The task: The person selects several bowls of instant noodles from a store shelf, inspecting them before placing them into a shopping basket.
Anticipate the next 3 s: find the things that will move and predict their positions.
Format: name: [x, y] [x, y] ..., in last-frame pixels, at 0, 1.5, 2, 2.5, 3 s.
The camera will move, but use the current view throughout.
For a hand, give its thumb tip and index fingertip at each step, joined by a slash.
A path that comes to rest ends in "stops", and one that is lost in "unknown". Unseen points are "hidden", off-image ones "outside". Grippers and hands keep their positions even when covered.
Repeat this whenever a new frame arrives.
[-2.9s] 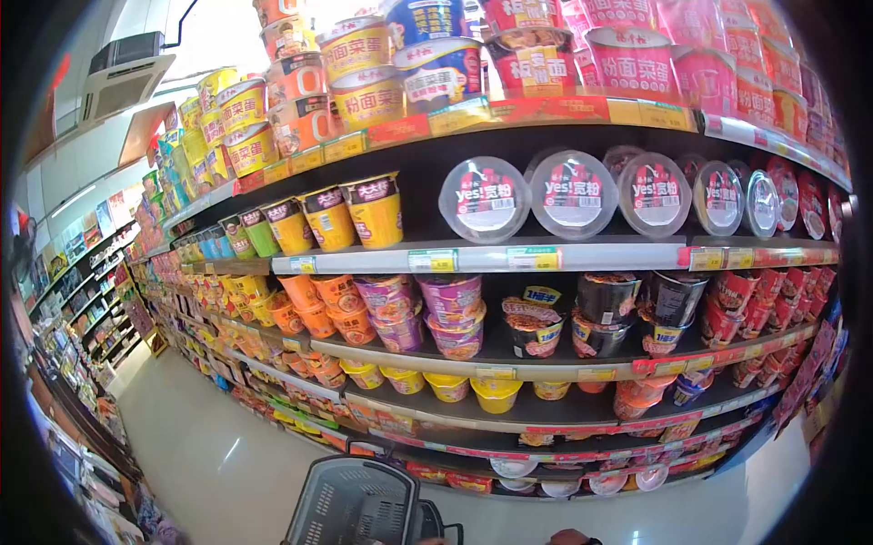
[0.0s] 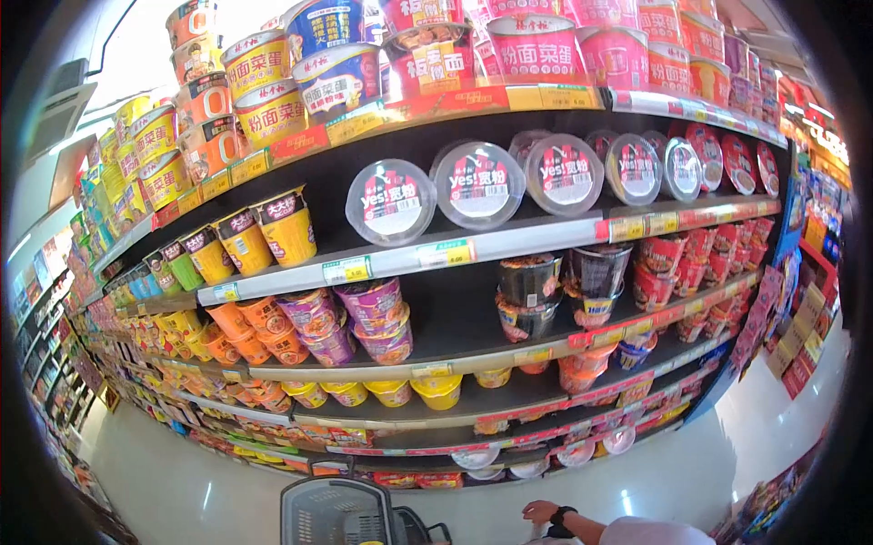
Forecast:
black noodle bowl with yellow label: [528, 278] [454, 438] outside [353, 543] [355, 537]
left hand: outside/[447, 538] [461, 477]/[415, 439] outside unknown
right hand: [522, 512]/[521, 510] [491, 466]/[487, 423] outside/[370, 539] unknown

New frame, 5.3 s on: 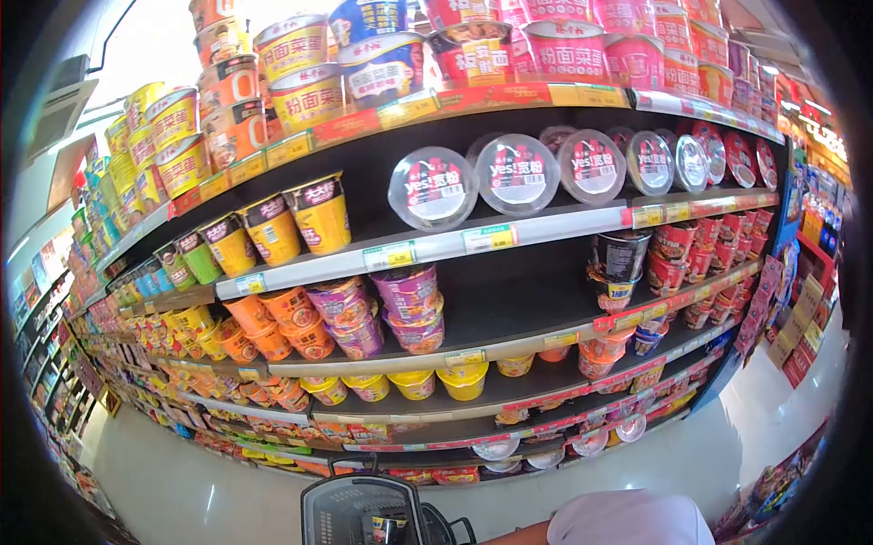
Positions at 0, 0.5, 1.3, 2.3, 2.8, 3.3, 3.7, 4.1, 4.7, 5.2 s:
black Buldak noodle bowl with chicken cartoon: [619, 255] [619, 255] [623, 256] [396, 538] hidden hidden hidden hidden outside outside
black noodle bowl with yellow label: [615, 292] [615, 292] [615, 292] [615, 292] [615, 292] [615, 292] [615, 292] [616, 274] [528, 439] [402, 543]

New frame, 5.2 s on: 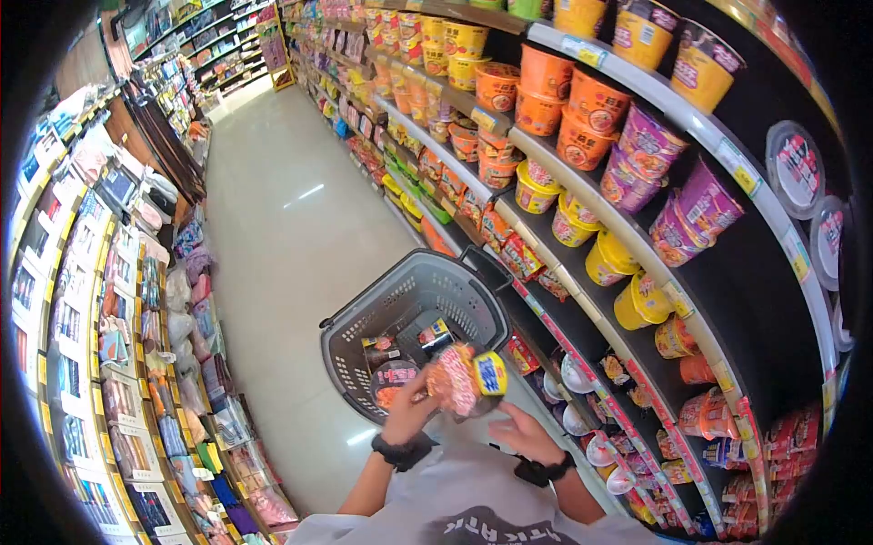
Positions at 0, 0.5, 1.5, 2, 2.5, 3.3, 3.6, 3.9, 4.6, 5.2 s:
black noodle bowl with yellow label: hidden hidden [408, 325] [408, 325] [408, 325] [408, 325] [408, 325] [414, 324] [417, 329] [435, 362]
black noodle bowl with yellow label: [467, 380] [356, 343] [375, 348] [375, 347] [380, 341] [374, 352] stops
left hand: [440, 397]/[433, 369] [341, 367]/[336, 361] [370, 365]/[365, 362] [374, 349]/[368, 356] [387, 339]/[382, 339] [373, 339]/[373, 336] [402, 320]/[395, 317] [413, 323]/[409, 309] [410, 340]/[418, 305] [422, 388]/[442, 364]
right hand: [492, 434]/[495, 407] [380, 376]/[381, 363] [514, 448]/[506, 448] [527, 457]/[519, 457] [503, 454]/[500, 459] [498, 453]/[496, 455] [497, 459]/[497, 461] [493, 474]/[494, 475] [495, 471]/[497, 470] [503, 372]/[471, 374]

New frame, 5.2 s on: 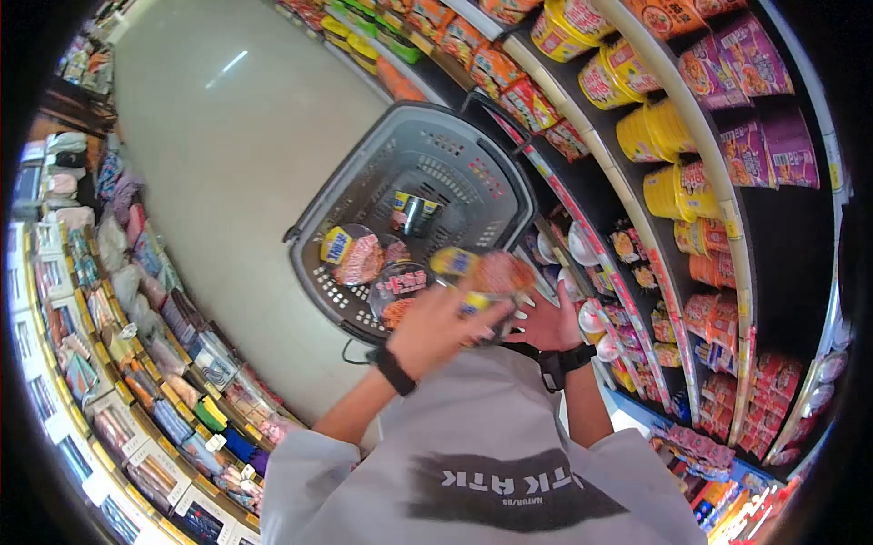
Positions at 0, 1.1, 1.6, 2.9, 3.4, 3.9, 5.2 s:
black noodle bowl with yellow label: [480, 283] [506, 321] [503, 316] [509, 317] [508, 314] [508, 318] [493, 320]
black Buldak noodle bowl with chicken cartoon: [402, 294] [403, 296] [402, 292] [396, 377] [400, 363] [396, 364] [389, 353]
left hand: [475, 331]/[508, 302] [389, 271]/[388, 270] [374, 275]/[367, 273] [346, 365]/[362, 328] [349, 348]/[352, 316] [348, 350]/[356, 317] [341, 346]/[356, 322]
right hand: [561, 284]/[519, 286] [543, 334]/[529, 296] [541, 330]/[527, 294] [552, 333]/[531, 301] [563, 315]/[534, 295] [567, 320]/[539, 296] [533, 353]/[522, 299]

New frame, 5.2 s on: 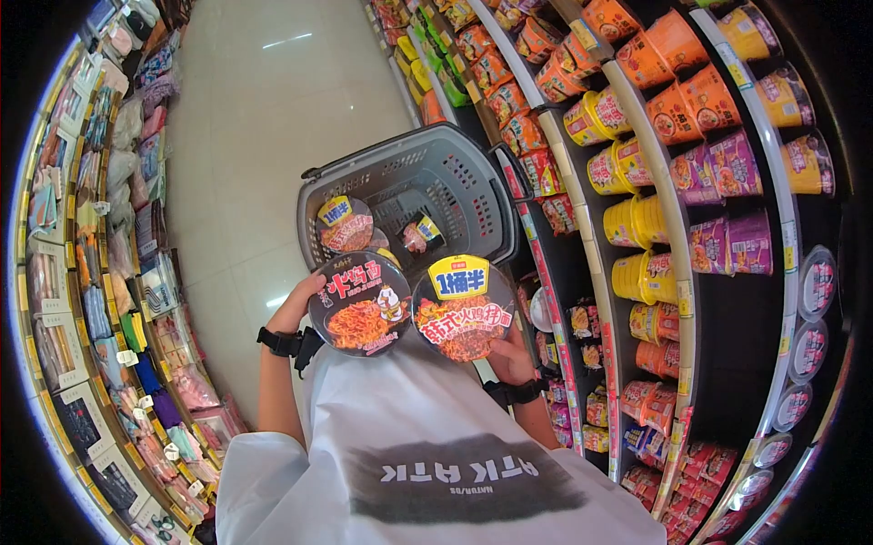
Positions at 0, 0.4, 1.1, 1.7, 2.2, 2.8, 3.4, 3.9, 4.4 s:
black noodle bowl with yellow label: [462, 308] [461, 306] [454, 294] [375, 268] [378, 274] [372, 274] [372, 274] hidden hidden
black Buldak noodle bowl with chicken cartoon: [360, 304] [362, 302] [350, 292] [297, 278] [311, 256] [368, 190] [349, 213] hidden hidden
left hand: [324, 274]/[341, 268] [325, 275]/[341, 268] [314, 278]/[317, 265] [257, 268]/[260, 251] [267, 250]/[274, 242] [339, 191]/[338, 193] [337, 232]/[314, 220] [556, 390]/[558, 379] [667, 482]/[677, 468]
right hand: [491, 344]/[491, 300] [491, 341]/[491, 298] [481, 322]/[480, 286] [397, 275]/[395, 259] [406, 289]/[403, 272] [448, 315]/[443, 304] [457, 376]/[461, 369] [538, 373]/[535, 366] [664, 481]/[670, 476]

